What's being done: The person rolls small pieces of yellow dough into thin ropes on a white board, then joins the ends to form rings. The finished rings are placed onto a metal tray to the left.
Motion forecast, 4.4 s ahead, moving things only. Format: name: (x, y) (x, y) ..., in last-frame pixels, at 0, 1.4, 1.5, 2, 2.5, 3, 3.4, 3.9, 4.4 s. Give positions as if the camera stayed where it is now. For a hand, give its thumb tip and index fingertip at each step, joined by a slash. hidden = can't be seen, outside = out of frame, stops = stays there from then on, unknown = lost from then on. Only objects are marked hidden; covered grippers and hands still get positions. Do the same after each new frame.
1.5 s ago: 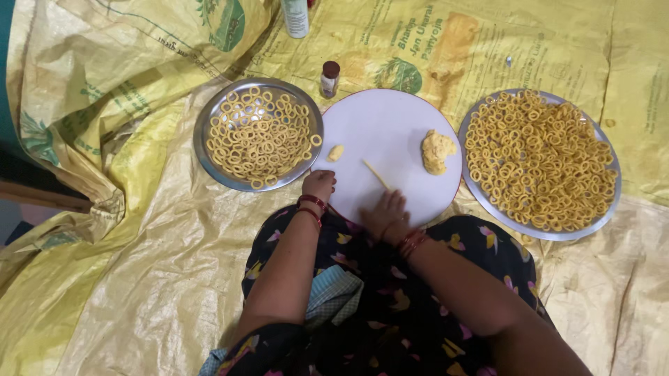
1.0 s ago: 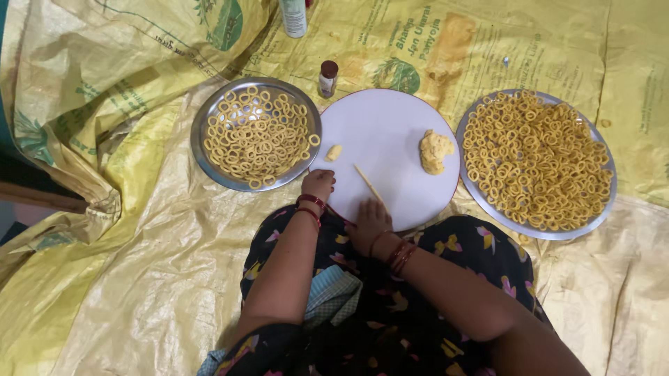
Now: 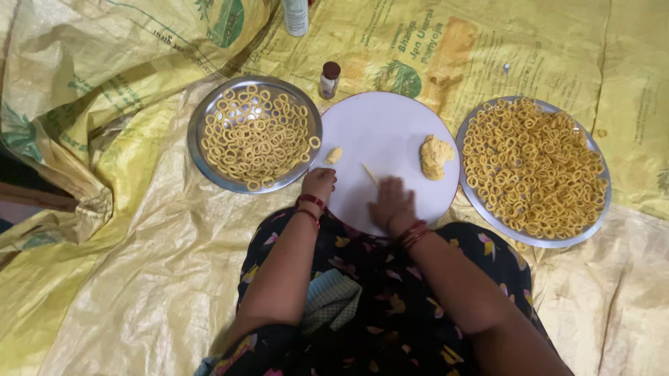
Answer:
thin yellow dough rope: (370, 174) (372, 173) (377, 171) hidden hidden hidden hidden hidden (371, 199)
right hand: (368, 203)/(385, 176) (367, 204)/(384, 174) (371, 194)/(389, 165) (352, 199)/(367, 170) (343, 201)/(358, 171) (374, 176)/(395, 148) (343, 198)/(357, 167) (359, 192)/(376, 162) (388, 170)/(408, 144)

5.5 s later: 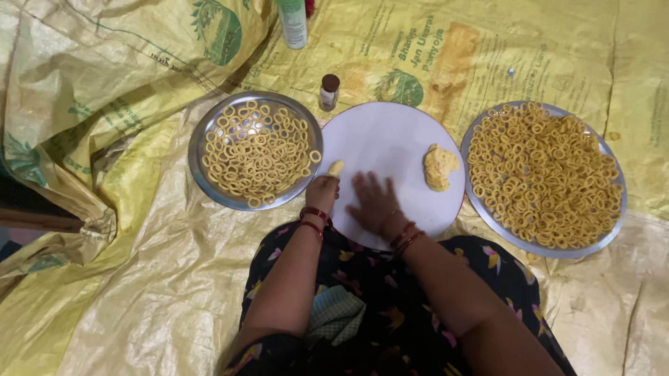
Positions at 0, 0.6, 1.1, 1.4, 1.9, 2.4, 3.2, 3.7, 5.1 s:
thin yellow dough rope: hidden (379, 177) (388, 186) (375, 181) (387, 184) (360, 182) (382, 178) (374, 202) (412, 183)
left hand: (336, 180)/(337, 183) (336, 178)/(337, 181) (335, 178)/(336, 182) (336, 178)/(337, 182) (335, 178)/(336, 182) (336, 178)/(336, 181) (346, 179)/(348, 185) (363, 195)/(364, 189) (349, 182)/(355, 184)
right hand: (349, 209)/(357, 178) (367, 213)/(387, 184) (385, 208)/(403, 179) (362, 230)/(379, 198) (383, 211)/(404, 182) (348, 220)/(360, 190) (387, 189)/(392, 188) (374, 191)/(368, 195) (370, 192)/(367, 190)

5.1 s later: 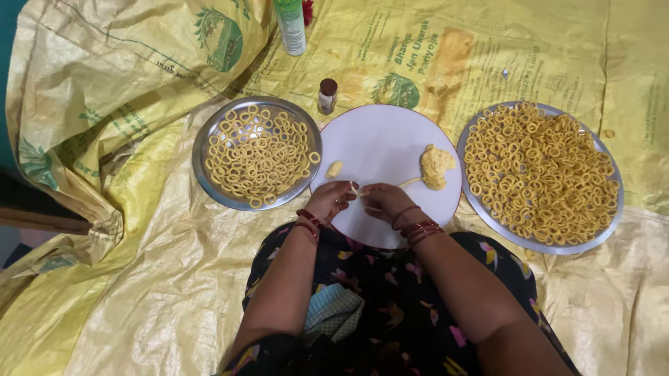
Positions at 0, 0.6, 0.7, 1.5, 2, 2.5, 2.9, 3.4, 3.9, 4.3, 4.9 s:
thin yellow dough rope: (406, 183) (405, 184) (405, 184) (405, 184) (394, 192) (401, 194) (405, 191) (401, 177) (393, 191) (399, 188) (386, 194)
small yellow dough ring: (354, 189) (358, 193) (359, 194) (352, 190) (347, 187) (267, 168) (190, 149) hidden hidden hidden hidden
left hand: (347, 185)/(353, 187) (353, 193)/(357, 194) (352, 192)/(356, 194) (346, 181)/(354, 186) (344, 181)/(350, 181) (286, 142)/(285, 140) (236, 146)/(233, 146) (324, 165)/(331, 170) (334, 177)/(339, 190) (334, 176)/(339, 191) (330, 173)/(337, 183)
right hand: (368, 194)/(365, 193) (364, 191)/(360, 175) (366, 192)/(357, 174) (418, 175)/(405, 169) (424, 184)/(420, 176) (427, 183)/(422, 174) (428, 182)/(422, 173) (434, 160)/(435, 156) (398, 189)/(391, 186) (402, 187)/(393, 180) (416, 174)/(413, 163)

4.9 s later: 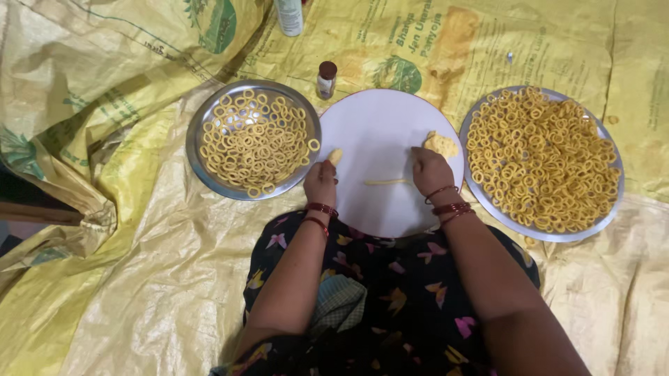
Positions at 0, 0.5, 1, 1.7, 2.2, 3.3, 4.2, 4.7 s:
thin yellow dough rope: (385, 182) (388, 193) (380, 187) (390, 188) (390, 181) (393, 203) (389, 196) (390, 191)
left hand: (327, 161)/(334, 171) (328, 162)/(334, 169) (343, 166)/(340, 165) (346, 167)/(341, 166) (343, 165)/(339, 167) (340, 165)/(337, 166) (335, 163)/(334, 164) (324, 162)/(330, 170)
right hand: (415, 162)/(412, 150) (371, 224)/(391, 192) (371, 209)/(388, 177) (364, 217)/(380, 184) (359, 198)/(374, 166) (362, 241)/(369, 212) (366, 236)/(370, 209) (356, 228)/(366, 198)

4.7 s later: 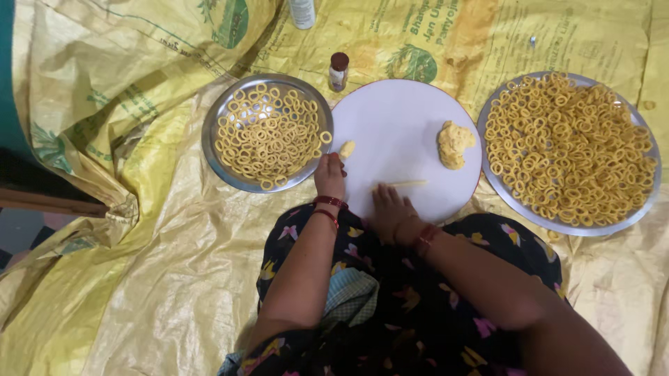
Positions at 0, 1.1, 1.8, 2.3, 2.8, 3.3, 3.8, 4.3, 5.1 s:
thin yellow dough rope: (400, 184) (405, 186) (417, 190) (399, 181) (387, 172) (396, 187) (391, 173) (398, 185) (408, 192)
left hand: (334, 154)/(340, 162) (351, 157)/(347, 157) (354, 159)/(347, 163) (332, 152)/(338, 161) (325, 150)/(335, 166) (347, 159)/(341, 159) (337, 155)/(338, 155) (348, 158)/(337, 159) (323, 156)/(335, 164)
right hand: (365, 221)/(376, 190) (368, 219)/(381, 187) (363, 212)/(373, 180) (414, 205)/(429, 174) (386, 191)/(404, 161) (385, 219)/(407, 190) (391, 191)/(411, 161) (391, 217)/(412, 189) (424, 214)/(422, 207)

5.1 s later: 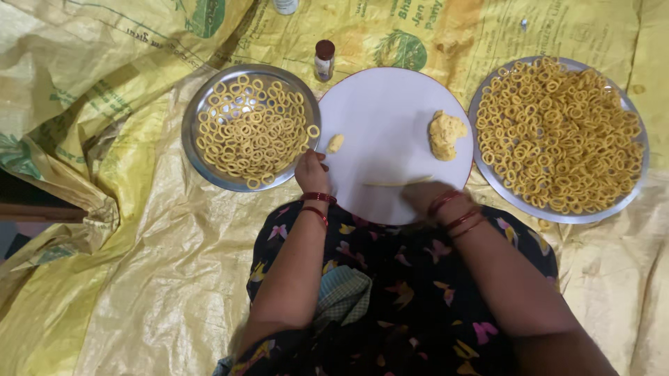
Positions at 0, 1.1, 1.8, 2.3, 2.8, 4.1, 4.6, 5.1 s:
thin yellow dough rope: (397, 184) (396, 175) (393, 174) (404, 165) (394, 189) (374, 191) (370, 165) (379, 166)
left hand: (309, 150)/(322, 158) (337, 153)/(324, 143) (323, 144)/(322, 147) (309, 143)/(321, 154) (355, 168)/(358, 164) (376, 178)/(377, 180) (353, 156)/(360, 155) (364, 163)/(368, 161)
right hand: (414, 206)/(412, 198) (370, 208)/(386, 173) (362, 210)/(376, 177) (352, 193)/(363, 159) (443, 139)/(439, 138) (387, 176)/(383, 171) (379, 172)/(372, 175) (380, 159)/(378, 151)

